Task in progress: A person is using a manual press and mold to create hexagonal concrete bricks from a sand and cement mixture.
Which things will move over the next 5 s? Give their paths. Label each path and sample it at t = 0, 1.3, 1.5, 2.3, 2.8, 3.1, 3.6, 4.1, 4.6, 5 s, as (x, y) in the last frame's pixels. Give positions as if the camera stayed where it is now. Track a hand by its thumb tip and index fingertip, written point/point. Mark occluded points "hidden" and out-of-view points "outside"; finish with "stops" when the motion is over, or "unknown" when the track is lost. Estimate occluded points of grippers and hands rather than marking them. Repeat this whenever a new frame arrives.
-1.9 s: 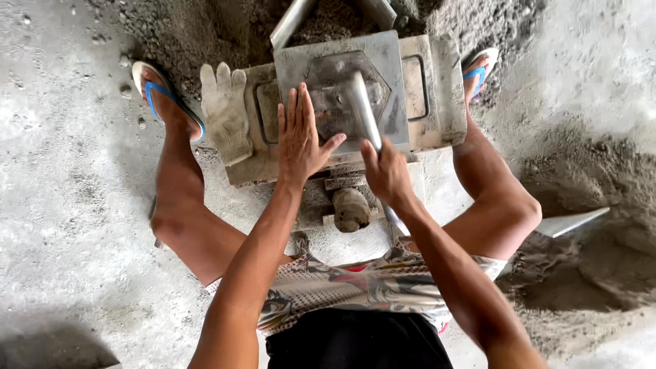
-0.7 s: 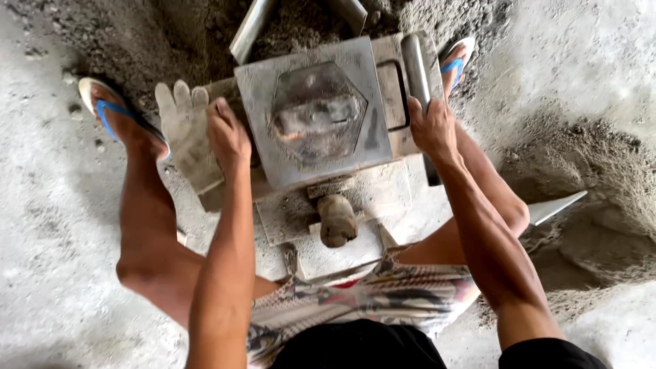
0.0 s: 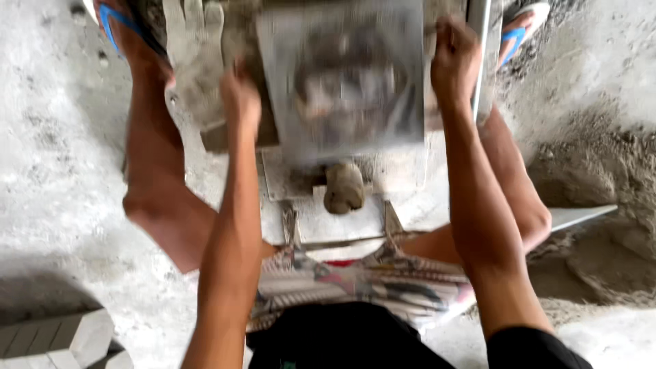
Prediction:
square steel mold with hexagonal cavity and handles: (343, 82) (352, 172) (348, 173) (336, 161) stops
dark hexagonal metal press lid with handle: (346, 90) (352, 217) (351, 217) (351, 217) (353, 205) (353, 201) (254, 102) (217, 104) (209, 70) (209, 70)
fresh hexagonal concrete brick: hidden (350, 172) (352, 187) (352, 187) (352, 187) (352, 187) (352, 187) (352, 187) (351, 185) (350, 179)
left hand: (243, 61)/(255, 58) (282, 161)/(285, 164) (284, 159)/(291, 168) (326, 149)/(330, 136) (350, 230)/(354, 193) (349, 220)/(350, 197) (254, 137)/(244, 105) (252, 128)/(244, 93) (289, 173)/(302, 168) (274, 167)/(304, 170)
right hand: (448, 15)/(446, 40) (418, 164)/(403, 168) (416, 159)/(395, 166) outside (364, 229)/(354, 210) (363, 221)/(357, 211) (254, 126)/(243, 115) (283, 111)/(289, 79) (413, 159)/(407, 153) (400, 142)/(379, 147)

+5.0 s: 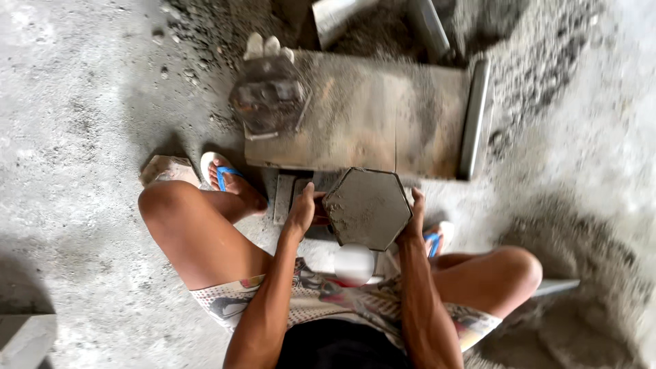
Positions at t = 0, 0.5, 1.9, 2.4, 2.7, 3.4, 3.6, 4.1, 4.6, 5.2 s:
fresh hexagonal concrete brick: (367, 209) outside outside outside outside outside outside outside stops
black hexagonal base plate: hidden hidden outside outside (9, 243) (23, 239) (21, 237) (0, 242) (11, 241) (15, 242)
left hand: (313, 180)/(331, 192) outside outside outside outside outside outside outside outside outside
right hand: (410, 190)/(389, 193) outside outside outside outside outside outside outside outside outside

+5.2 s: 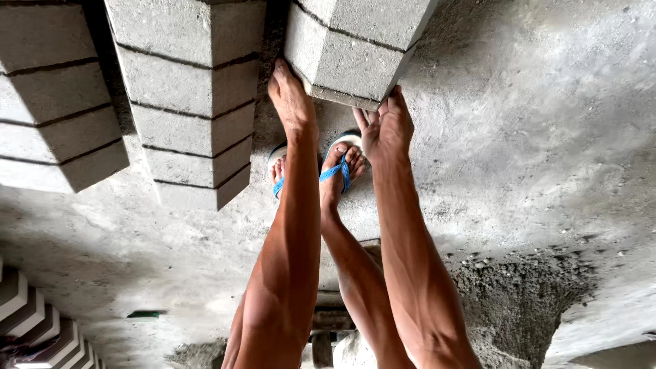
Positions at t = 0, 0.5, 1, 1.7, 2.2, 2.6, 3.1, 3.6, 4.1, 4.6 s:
square steel mold with hexagonal cavity and handles: hidden hidden hidden outside outside outside (304, 335) outside outside outside
black hexagonal base plate: (343, 98) outside outside outside outside outside stops
left hand: (276, 58)/(297, 65) outside/(280, 336) outside outside outside outside (335, 326)/(331, 317) outside/(337, 367) outside outside
right hand: (393, 90)/(393, 83) outside/(401, 345) outside outside outside outside (294, 340)/(295, 337) outside outside outside

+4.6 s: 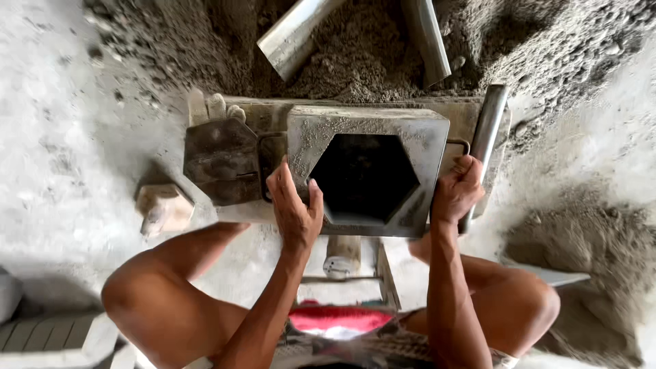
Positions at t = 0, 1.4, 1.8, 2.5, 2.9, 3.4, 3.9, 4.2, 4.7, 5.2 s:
flat metal scraper blade: (295, 36) (326, 21) outside outside (269, 3) outside (325, 67) (296, 74) (330, 155) (361, 138)
flat metal scraper blade: (428, 41) (433, 49) outside outside outside (457, 7) (478, 172) (372, 157) (377, 194) (349, 240)
left hand: (312, 183)/(284, 161) (320, 31)/(304, 5) outside outside (276, 18)/outside (290, 34)/(290, 12) (308, 109)/(307, 97) (292, 104)/(277, 87) (338, 196)/(325, 174) (334, 177)/(348, 147)
right hand: (468, 158)/(454, 162) (430, 45)/(442, 27) outside outside outside (441, 40)/(428, 22) (448, 160)/(449, 171) (431, 132)/(410, 118) (394, 189)/(394, 157) (392, 202)/(397, 211)

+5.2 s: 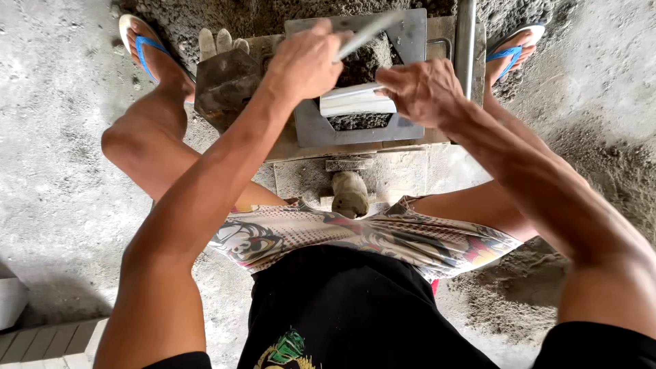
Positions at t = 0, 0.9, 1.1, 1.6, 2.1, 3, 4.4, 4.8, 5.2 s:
flat metal scraper blade: (359, 39) (340, 22) (334, 10) (282, 31) (315, 51) outside outside stops
flat metal scraper blade: (357, 100) (375, 156) (365, 96) outside (368, 42) hidden outside stops
hexagonal wooden tamper with handle: (157, 212) (157, 212) (157, 212) (157, 212) (157, 212) hidden (172, 192) (124, 162) (309, 75)
left hand: (338, 71)/(348, 42) (323, 57)/(320, 27) (322, 65)/(332, 32) (296, 64)/(278, 44) (316, 87)/(303, 52) outside (192, 180)/(166, 168) (136, 172)/(103, 157) (332, 68)/(317, 12)
right hand: (393, 91)/(399, 99) (426, 122)/(398, 118) (398, 67)/(404, 87) outside (406, 54)/(371, 44) unknown

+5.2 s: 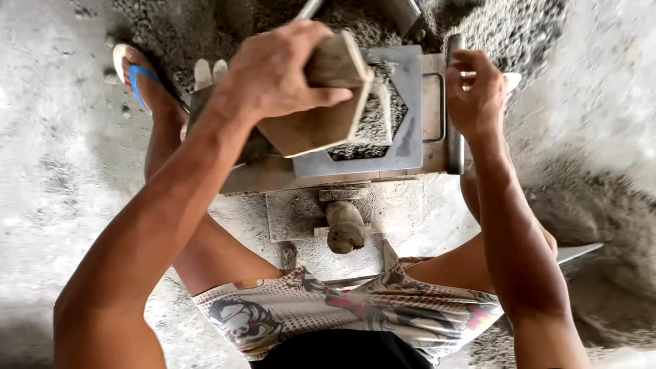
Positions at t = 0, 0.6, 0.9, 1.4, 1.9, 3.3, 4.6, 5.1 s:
steel pipe: (455, 108) (466, 106) (567, 106) (438, 177) (425, 138) (437, 65) (436, 81) (436, 81)
hexagonal wooden tamper with handle: (318, 94) (370, 104) (369, 105) (366, 109) (363, 113) (364, 113) (156, 241) (156, 241)
left hand: (339, 90)/(323, 37) (399, 127)/(391, 74) (394, 123)/(389, 76) (341, 118)/(335, 82) (336, 128)/(327, 91) (369, 126)/(365, 88) (144, 169)/(119, 167) (335, 111)/(313, 75)
right hand: (452, 65)/(447, 59) (458, 94)/(468, 91) (556, 38)/(534, 54) (409, 125)/(402, 165) (401, 139)/(401, 136) (417, 129)/(413, 84) (146, 155)/(124, 147) (397, 64)/(400, 36)

